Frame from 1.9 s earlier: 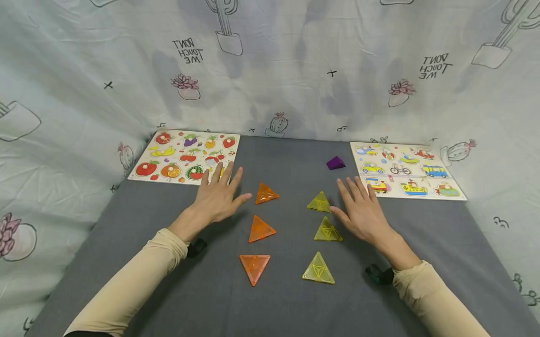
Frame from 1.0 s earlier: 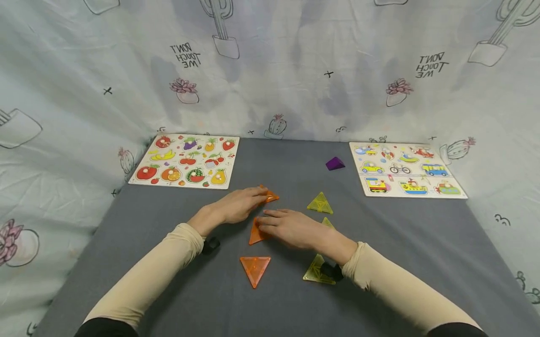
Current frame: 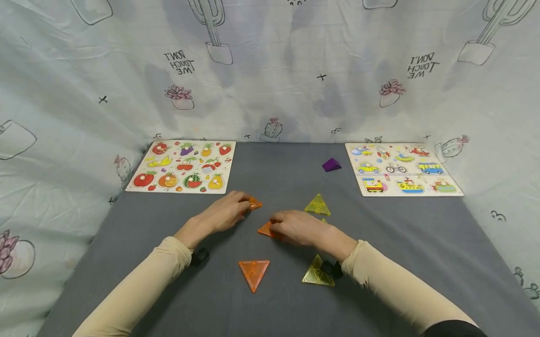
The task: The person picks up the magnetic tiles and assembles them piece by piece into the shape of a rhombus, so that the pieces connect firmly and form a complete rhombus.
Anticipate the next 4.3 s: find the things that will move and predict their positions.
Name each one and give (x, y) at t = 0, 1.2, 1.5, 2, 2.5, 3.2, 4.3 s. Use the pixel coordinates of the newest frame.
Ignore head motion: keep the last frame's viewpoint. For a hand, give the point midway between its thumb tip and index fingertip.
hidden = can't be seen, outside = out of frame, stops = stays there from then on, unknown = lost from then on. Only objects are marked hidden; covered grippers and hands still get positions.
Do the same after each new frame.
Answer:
orange triangular magnetic tile: (253, 203) (261, 218) (264, 220) stops
orange triangular magnetic tile: (267, 229) (275, 220) (273, 218) stops
left hand: (243, 217) (254, 224) stops
right hand: (273, 236) (270, 219) stops

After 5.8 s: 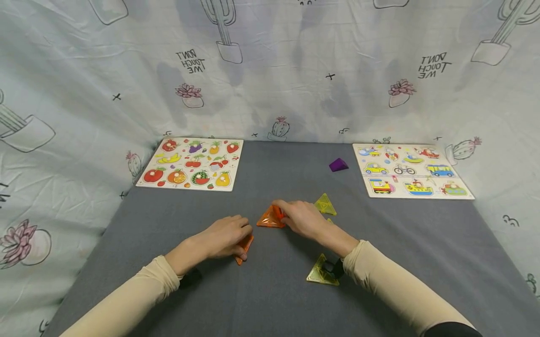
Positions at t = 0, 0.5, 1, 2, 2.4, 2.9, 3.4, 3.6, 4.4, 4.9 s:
orange triangular magnetic tile: (245, 248) (238, 231) (240, 220) (251, 206) (252, 205) (261, 206) (263, 207) (264, 208) (266, 210) (269, 211)
left hand: (243, 252) (237, 236) (236, 217) (244, 209) (246, 209) (257, 211) (261, 210) (261, 212) (264, 213) (267, 213)

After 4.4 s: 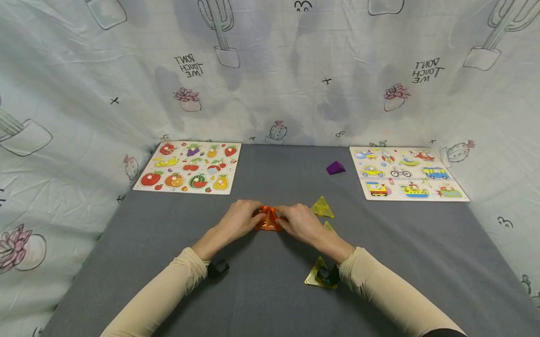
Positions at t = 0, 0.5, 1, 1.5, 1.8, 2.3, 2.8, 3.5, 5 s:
orange triangular magnetic tile: (267, 224) (270, 224) (269, 224) (270, 225) (271, 226) (271, 228) (271, 227) (272, 225) (257, 207)
orange triangular magnetic tile: (273, 215) (275, 216) (274, 215) (275, 217) (276, 218) (278, 218) (275, 215) (276, 213) (259, 198)
orange triangular magnetic tile: (264, 213) (267, 214) (265, 213) (268, 216) (269, 218) (269, 220) (267, 220) (265, 217) (249, 200)
left hand: (262, 216) (264, 215) (265, 215) (271, 213) (271, 214) (272, 213) (270, 212) (271, 211) (253, 190)
right hand: (271, 217) (273, 217) (271, 217) (273, 217) (273, 219) (274, 217) (276, 215) (322, 196) (318, 210)

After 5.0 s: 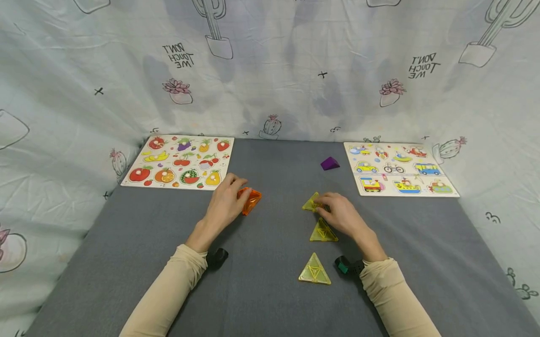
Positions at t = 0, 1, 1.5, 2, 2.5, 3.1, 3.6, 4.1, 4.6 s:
yellow triangular magnetic tile: (313, 203) (292, 211) (292, 212) (289, 214) (286, 218) stops
yellow triangular magnetic tile: (323, 232) (323, 232) (321, 234) (319, 224) (320, 218) (320, 210) (305, 217) (295, 218) (295, 217)
left hand: (247, 187) (279, 229) stops
right hand: (313, 207) (297, 218) (322, 237) (315, 226) (312, 221) (313, 210) (300, 213) (293, 214) (293, 214)

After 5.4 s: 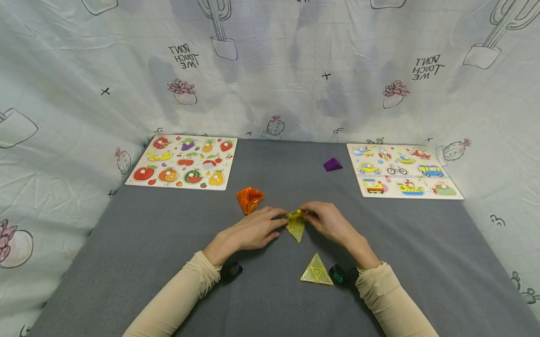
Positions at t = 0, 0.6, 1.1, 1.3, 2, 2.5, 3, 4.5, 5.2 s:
yellow triangular magnetic tile: (316, 271) (316, 271) (316, 271) (316, 269) (319, 226) (316, 223) (317, 216) (308, 219) (300, 220)
right hand: (299, 216) (315, 240) (320, 258) (319, 255) (323, 219) (310, 229) (312, 220) (303, 219) (300, 220)

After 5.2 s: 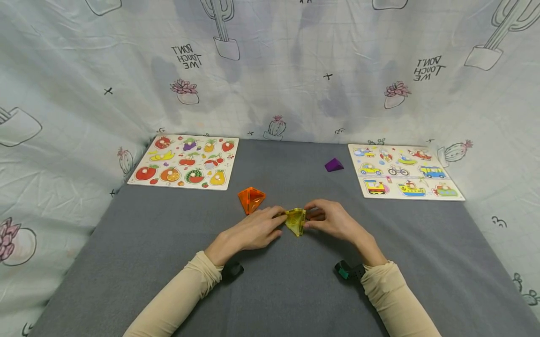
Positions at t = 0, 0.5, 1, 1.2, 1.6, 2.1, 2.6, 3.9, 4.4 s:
orange triangular magnetic tile: (251, 203) (251, 203) (251, 203) (251, 203) (253, 203) (254, 203) (257, 211) (267, 218) (272, 221)
orange triangular magnetic tile: (255, 194) (255, 194) (255, 194) (255, 194) (255, 194) (257, 194) (262, 199) (269, 206) (274, 209)
orange triangular magnetic tile: (244, 198) (244, 198) (244, 198) (244, 198) (246, 199) (249, 200) (253, 205) (261, 213) (266, 216)
yellow triangular magnetic tile: (294, 225) (294, 225) (294, 225) (294, 225) (296, 224) (302, 221) (310, 218) stops
yellow triangular magnetic tile: (294, 214) (294, 214) (294, 215) (293, 216) (294, 215) (300, 212) (308, 208) stops
yellow triangular magnetic tile: (301, 221) (300, 221) (300, 222) (300, 222) (302, 223) (309, 218) (317, 213) stops
right hand: (301, 220) (298, 218) (293, 219) (293, 219) (297, 218) (304, 215) (311, 211) (320, 216) (317, 219)

